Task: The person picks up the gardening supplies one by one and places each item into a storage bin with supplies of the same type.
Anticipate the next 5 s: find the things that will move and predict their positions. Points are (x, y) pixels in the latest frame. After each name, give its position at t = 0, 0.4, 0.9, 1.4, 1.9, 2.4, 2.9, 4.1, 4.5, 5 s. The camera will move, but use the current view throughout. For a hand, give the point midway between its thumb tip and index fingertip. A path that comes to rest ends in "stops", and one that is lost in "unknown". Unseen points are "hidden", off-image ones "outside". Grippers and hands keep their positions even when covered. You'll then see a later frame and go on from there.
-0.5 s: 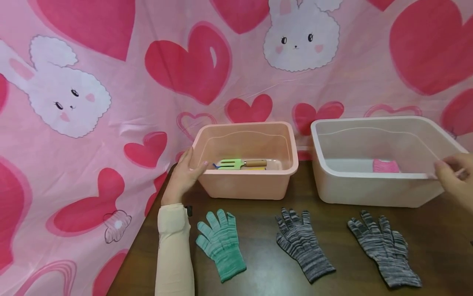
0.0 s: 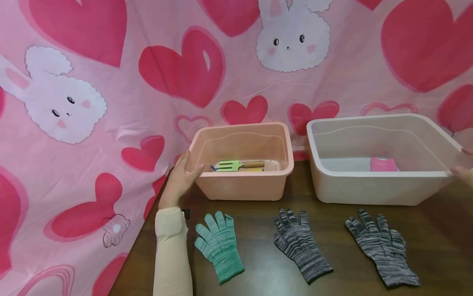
green knit glove: (220, 246) (220, 246) (220, 246) (220, 246) (220, 246) (220, 246) (227, 243) (237, 219) (242, 222) (256, 219)
left hand: (193, 157) (194, 157) (194, 157) (194, 157) (210, 182) (220, 244) (225, 251) (235, 226) (238, 226) (257, 212)

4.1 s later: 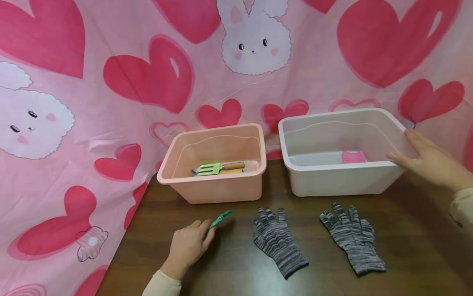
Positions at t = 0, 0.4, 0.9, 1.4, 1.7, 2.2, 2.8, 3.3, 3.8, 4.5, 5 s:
green knit glove: (217, 221) (221, 223) (233, 220) (253, 208) (268, 193) (296, 168) (305, 149) (308, 118) (316, 161) stops
left hand: (213, 228) (215, 228) (231, 213) (250, 191) (267, 179) (287, 148) (296, 118) (299, 96) (284, 110) (312, 234) (298, 261)

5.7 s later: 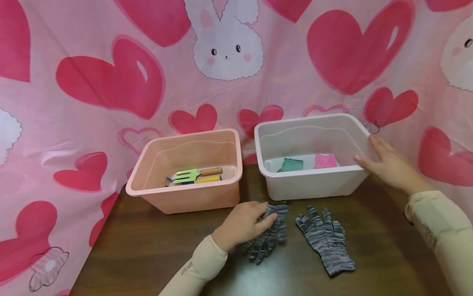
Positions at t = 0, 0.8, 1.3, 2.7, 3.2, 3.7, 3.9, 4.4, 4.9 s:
dark gray striped knit glove: (268, 232) (242, 175) (248, 151) hidden (301, 165) stops
gray striped knit glove: (326, 238) (326, 238) (326, 238) (326, 238) (326, 238) (326, 238) (326, 238) (326, 240) (343, 258)
left hand: (271, 222) (229, 157) (232, 131) unknown

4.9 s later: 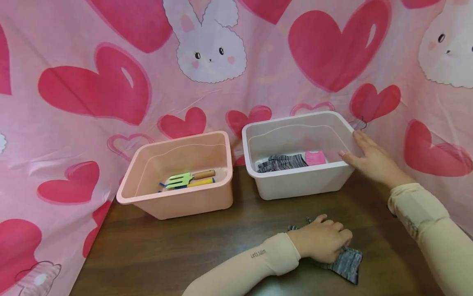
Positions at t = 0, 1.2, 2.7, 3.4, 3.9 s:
gray striped knit glove: (334, 253) (344, 222) (267, 146) (263, 158) (263, 158)
left hand: (347, 253) (338, 222) (246, 118) (296, 133) (280, 153)

